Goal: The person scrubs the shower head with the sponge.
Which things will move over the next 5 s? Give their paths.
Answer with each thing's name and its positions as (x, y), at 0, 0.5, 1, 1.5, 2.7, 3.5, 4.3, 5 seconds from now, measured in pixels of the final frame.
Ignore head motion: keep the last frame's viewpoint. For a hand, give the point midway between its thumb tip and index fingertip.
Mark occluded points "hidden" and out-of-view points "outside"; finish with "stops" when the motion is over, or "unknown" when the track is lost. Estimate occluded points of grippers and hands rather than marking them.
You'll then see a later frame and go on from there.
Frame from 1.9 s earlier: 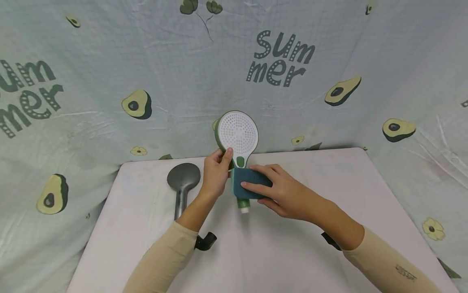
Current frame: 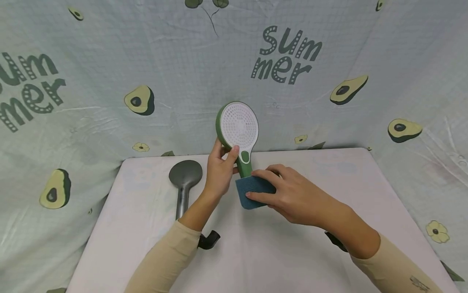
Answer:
green shower head: (241, 146) (241, 146) (236, 147) (235, 142) (234, 149) (239, 157) (239, 153) (234, 154)
blue and mint sponge: (254, 191) (253, 172) (250, 201) (252, 164) (260, 187) (264, 137) (253, 175) (266, 170)
left hand: (232, 139) (231, 139) (226, 139) (224, 144) (225, 144) (232, 150) (230, 147) (242, 154)
right hand: (254, 200) (252, 180) (250, 208) (249, 173) (258, 194) (260, 147) (252, 184) (265, 180)

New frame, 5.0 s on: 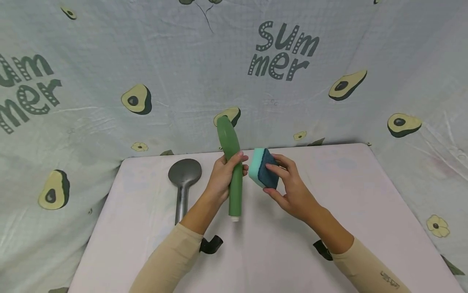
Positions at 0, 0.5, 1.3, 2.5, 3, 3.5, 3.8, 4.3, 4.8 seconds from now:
green shower head: (232, 152) (241, 161) (246, 165) (236, 152) (235, 153) (232, 152) (232, 149) (237, 152) (230, 149)
blue and mint sponge: (264, 168) (265, 167) (258, 150) (248, 184) (248, 184) (249, 197) (249, 171) (254, 146) (258, 187)
left hand: (240, 153) (239, 157) (238, 154) (231, 148) (229, 149) (222, 145) (225, 147) (227, 146) (220, 142)
right hand: (263, 178) (263, 176) (254, 159) (249, 191) (248, 193) (248, 205) (247, 179) (254, 152) (256, 194)

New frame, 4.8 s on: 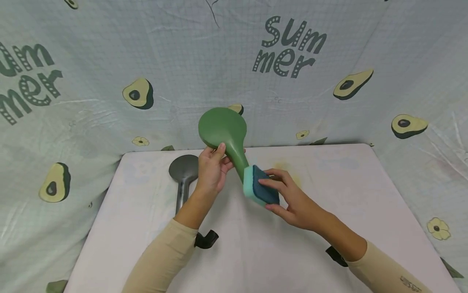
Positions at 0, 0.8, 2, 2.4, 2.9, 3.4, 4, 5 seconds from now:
green shower head: (233, 146) (233, 150) (232, 153) (226, 154) (235, 156) (237, 152) (241, 157) (261, 179)
blue and mint sponge: (261, 186) (250, 154) (250, 200) (259, 195) (262, 197) (259, 198) (283, 185) (312, 165)
left hand: (223, 139) (229, 146) (220, 142) (217, 141) (219, 140) (215, 140) (224, 149) (246, 168)
right hand: (258, 192) (245, 162) (251, 211) (259, 201) (260, 205) (257, 207) (282, 195) (307, 173)

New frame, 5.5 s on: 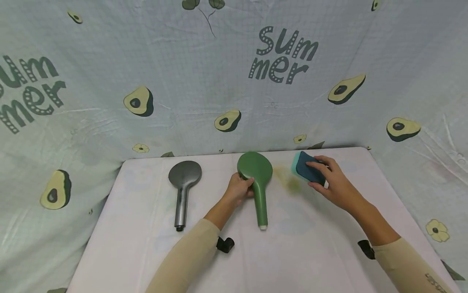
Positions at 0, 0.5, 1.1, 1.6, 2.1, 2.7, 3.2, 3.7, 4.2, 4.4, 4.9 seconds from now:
gray metallic shower head: (184, 188) (184, 188) (184, 188) (184, 188) (184, 188) (183, 189) (183, 188) (186, 189) (191, 179) (196, 174) (217, 168)
blue and mint sponge: (309, 168) (303, 169) (297, 171) (286, 177) (272, 184) (263, 196) (266, 199) (268, 196) (274, 187) (274, 183) (269, 176)
left hand: (248, 177) (245, 175) (236, 172) (214, 172) (183, 182) (179, 194) (182, 193) (187, 194) (192, 184) (197, 181) (216, 178)
right hand: (306, 175) (301, 175) (294, 177) (283, 182) (270, 189) (261, 201) (261, 205) (264, 201) (270, 193) (271, 188) (266, 184)

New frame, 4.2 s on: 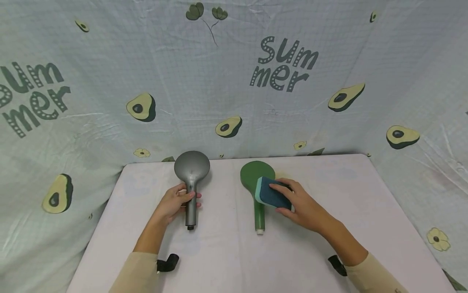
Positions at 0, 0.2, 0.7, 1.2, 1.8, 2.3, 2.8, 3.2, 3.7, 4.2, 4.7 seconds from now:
gray metallic shower head: (192, 183) (197, 179) (217, 173) (237, 170) (247, 181) (250, 173) (250, 173) (247, 154) (243, 167) (249, 169) (241, 174)
blue and mint sponge: (273, 193) (274, 188) (269, 181) (259, 178) (256, 164) (264, 134) (257, 151) (251, 173) (257, 154) (276, 130) (254, 161)
left hand: (192, 189) (197, 186) (216, 182) (239, 183) (248, 181) (248, 184) (248, 185) (245, 183) (244, 176) stops
right hand: (270, 198) (271, 194) (266, 189) (256, 185) (252, 171) (259, 138) (252, 158) (247, 179) (255, 161) (274, 134) (252, 167)

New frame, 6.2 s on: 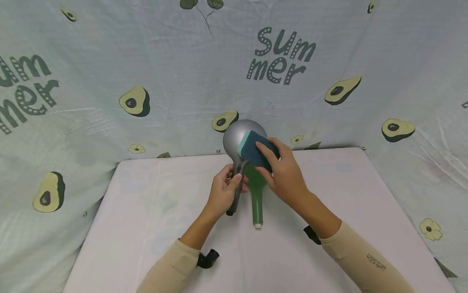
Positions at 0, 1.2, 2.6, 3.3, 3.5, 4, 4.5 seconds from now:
gray metallic shower head: (238, 161) (238, 168) (251, 141) (245, 171) (244, 171) (244, 143) (244, 172)
blue and mint sponge: (257, 150) (263, 136) (241, 162) (258, 134) (253, 136) (241, 162) (254, 128)
left hand: (240, 171) (242, 180) stops
right hand: (254, 156) (261, 139) (238, 168) (254, 140) (249, 143) (238, 167) (249, 136)

